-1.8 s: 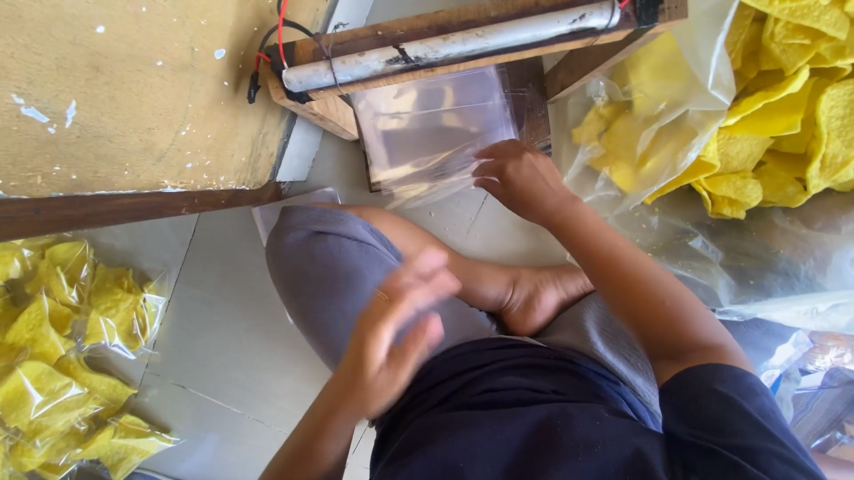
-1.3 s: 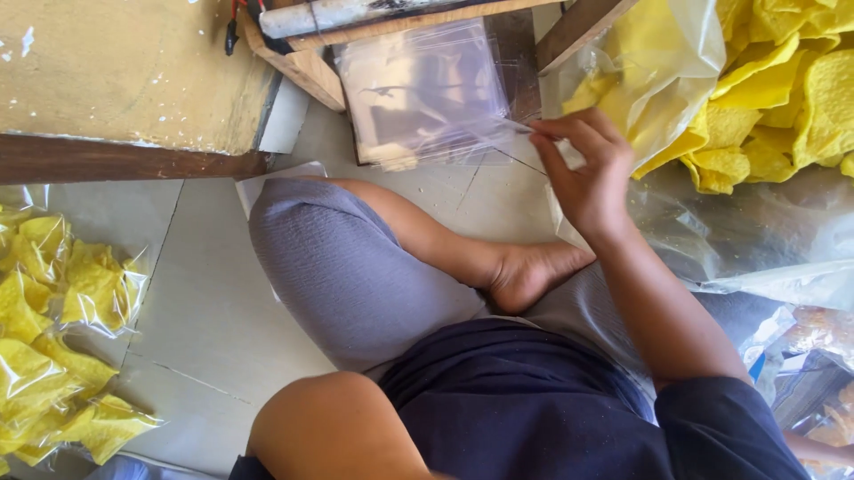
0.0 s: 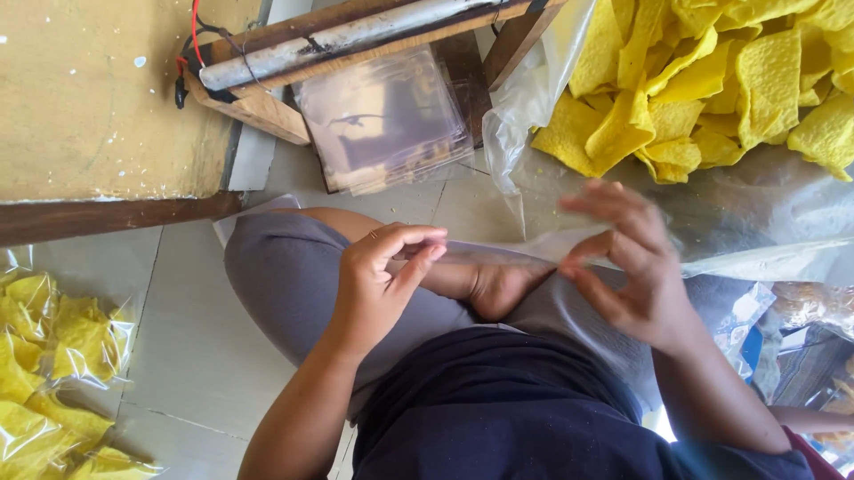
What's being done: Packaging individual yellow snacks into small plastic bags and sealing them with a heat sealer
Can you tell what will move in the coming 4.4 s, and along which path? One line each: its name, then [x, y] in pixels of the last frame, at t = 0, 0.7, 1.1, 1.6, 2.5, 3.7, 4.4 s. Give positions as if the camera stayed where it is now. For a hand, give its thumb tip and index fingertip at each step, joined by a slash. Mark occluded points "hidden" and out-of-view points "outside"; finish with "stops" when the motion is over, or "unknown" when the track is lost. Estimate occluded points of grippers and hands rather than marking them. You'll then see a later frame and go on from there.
small clear plastic bag: [500, 264] [490, 287] [440, 222] [461, 204] [517, 195] stops
yellow cracker: [571, 136] [571, 136] [578, 117] [636, 113] [517, 197] [517, 218] [523, 215]
yellow cracker: hidden hidden hidden hidden hidden [667, 123] [662, 141]
left hand: [444, 249]/[454, 237] [486, 289]/[474, 283] [402, 234]/[393, 200] [453, 182]/[460, 178] [496, 177]/[507, 134] [508, 238]/[522, 199] [509, 216]/[517, 190]
right hand: [554, 254]/[564, 250] [508, 277]/[520, 273] [544, 155]/[543, 143] [660, 143]/[686, 132] [513, 254]/[518, 226] [710, 111]/[685, 81] [672, 157]/[667, 110]

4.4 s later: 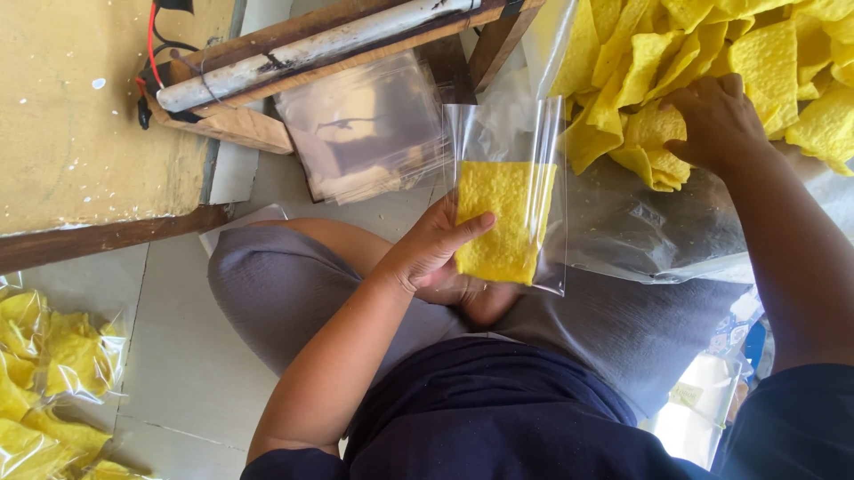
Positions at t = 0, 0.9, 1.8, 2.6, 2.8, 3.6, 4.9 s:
small clear plastic bag: [504, 197] [507, 222] [511, 203] [455, 243] [439, 223] [425, 211] [386, 125]
yellow cracker: [503, 221] [469, 249] [496, 232] [427, 280] [409, 255] [398, 232] [381, 163]
yellow cracker: [657, 133] [543, 194] [502, 220] hidden hidden hidden hidden
yellow cracker: hidden hidden [675, 147] [468, 226] [433, 211] [419, 210] [376, 109]
left hand: [491, 221]/[501, 192] [494, 250]/[497, 187] [489, 228]/[493, 177] [451, 259]/[461, 197] [447, 256]/[446, 184] [356, 228]/[351, 215] [299, 106]/[301, 105]
right hand: [668, 150]/[661, 101] [587, 161]/[583, 149] [660, 171]/[659, 148] [565, 239]/[511, 196] [459, 210]/[467, 196] [494, 214]/[501, 197] [464, 34]/[472, 46]

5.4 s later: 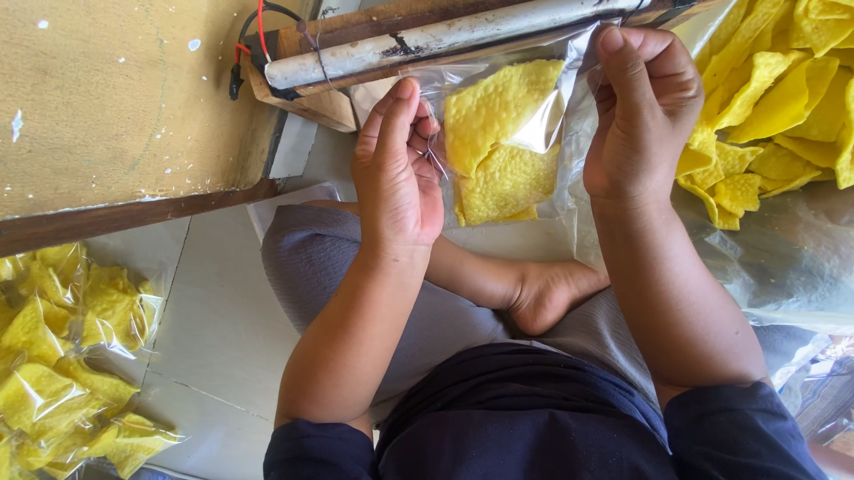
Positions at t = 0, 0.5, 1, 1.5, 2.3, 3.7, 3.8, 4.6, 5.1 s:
small clear plastic bag: [504, 133] [504, 128] [506, 133] [504, 131] [499, 185] [614, 472] [619, 474] hidden hidden
yellow cracker: [504, 180] [502, 174] [506, 181] [504, 178] [477, 217] hidden hidden hidden hidden
yellow cracker: [496, 109] [496, 104] [499, 109] [499, 105] [499, 175] [606, 464] [611, 466] hidden hidden
left hand: [408, 88]/[409, 89] [407, 83]/[408, 78] [408, 89]/[408, 84] [406, 87]/[407, 82] [413, 187]/[414, 178] outside outside [49, 427]/[68, 327] [301, 258]/[318, 221]
right hand: [611, 37]/[615, 45] [614, 35]/[617, 46] [617, 40]/[619, 51] [614, 33]/[617, 43] [660, 118]/[649, 104] [682, 456]/[577, 390] outside/[601, 432] [515, 178]/[500, 169] [467, 169]/[472, 176]

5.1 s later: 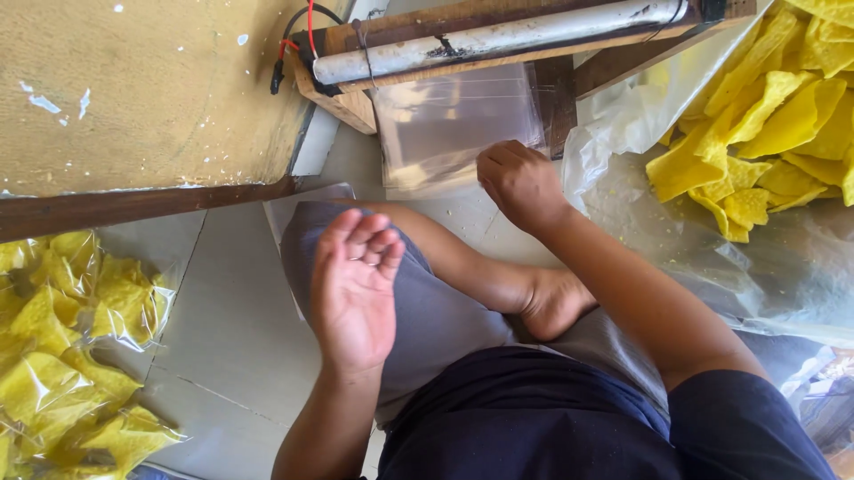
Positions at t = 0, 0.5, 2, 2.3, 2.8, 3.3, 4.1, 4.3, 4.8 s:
small clear plastic bag: [456, 131] [526, 248] [571, 291] [619, 268] [737, 288] [705, 264] [609, 219] [616, 220] [599, 209]
yellow cracker: hidden hidden hidden outside [739, 299] [691, 253] [588, 244] [587, 241] [574, 233]
left hand: [327, 246]/[344, 212] [464, 253]/[477, 234] [513, 257]/[528, 275] [596, 242]/[605, 229] [701, 231]/[709, 215] [712, 308]/[704, 195] [583, 236]/[578, 226] [586, 244]/[577, 218] [573, 239]/[567, 211]
right hand: [483, 171]/[488, 178] [590, 269]/[571, 260] [737, 33]/[751, 47] outside [773, 365]/[809, 387] [710, 274]/[720, 297] [701, 130]/[725, 130] [701, 144]/[734, 141] [817, 89]/[823, 93]

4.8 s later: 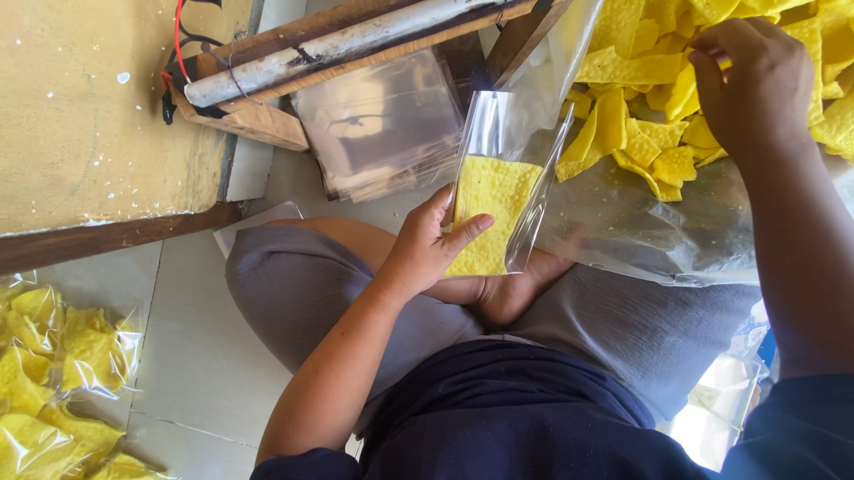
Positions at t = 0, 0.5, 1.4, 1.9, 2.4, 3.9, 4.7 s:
small clear plastic bag: [502, 189] [510, 185] [463, 234] [414, 230] [450, 246] [418, 125] [418, 121]
yellow cracker: [491, 216] [496, 211] [434, 254] [405, 225] [432, 233] [409, 111] [401, 88]
yellow cracker: hidden [674, 80] [486, 227] [413, 230] [456, 254] [415, 138] [413, 141]
left hand: [489, 222]/[484, 197] [491, 216]/[488, 196] [439, 273]/[445, 220] [427, 267]/[409, 200] [454, 295]/[419, 209] [346, 146]/[347, 149] [316, 88]/[322, 90]
right hand: [704, 47]/[709, 50] [645, 105]/[696, 45] [536, 215]/[542, 183] [432, 249]/[425, 237] [527, 215]/[531, 189] [484, 68]/[489, 73] [492, 23]/[498, 28]

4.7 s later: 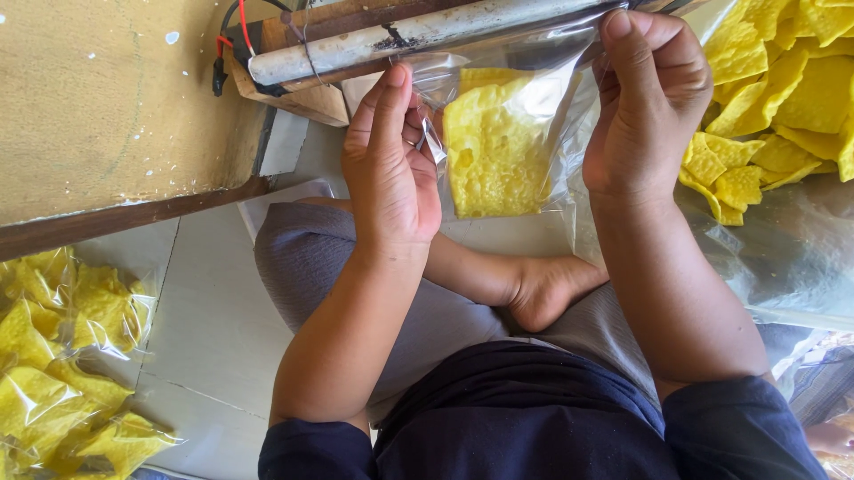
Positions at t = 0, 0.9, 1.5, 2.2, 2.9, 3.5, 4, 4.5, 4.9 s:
small clear plastic bag: [507, 127] [512, 143] [489, 364] hidden hidden hidden hidden hidden hidden
small clear plastic bag: hidden hidden [446, 227] [432, 116] [526, 317] [543, 297] [557, 257] [647, 209] [658, 279]
yellow cracker: [494, 87] [512, 91] [489, 338] hidden hidden hidden hidden hidden hidden
yellow cracker: [496, 149] [505, 164] [489, 360] hidden hidden hidden hidden hidden hidden
yellow cracker: hidden hidden hidden hidden outside outside outside [815, 178] [683, 307]
left hand: [399, 77]/[401, 78] [396, 86]/[399, 83] [389, 400]/[389, 388] [308, 244]/[322, 220] [453, 292]/[444, 281] [510, 292]/[493, 290] [523, 268]/[535, 251] [682, 203]/[679, 197] [622, 230]/[635, 212]
right hand: [617, 23]/[622, 30] [634, 43]/[636, 50] [559, 375]/[615, 388] [458, 173]/[461, 177] [622, 305]/[654, 301] [719, 200]/[713, 215] outside unknown

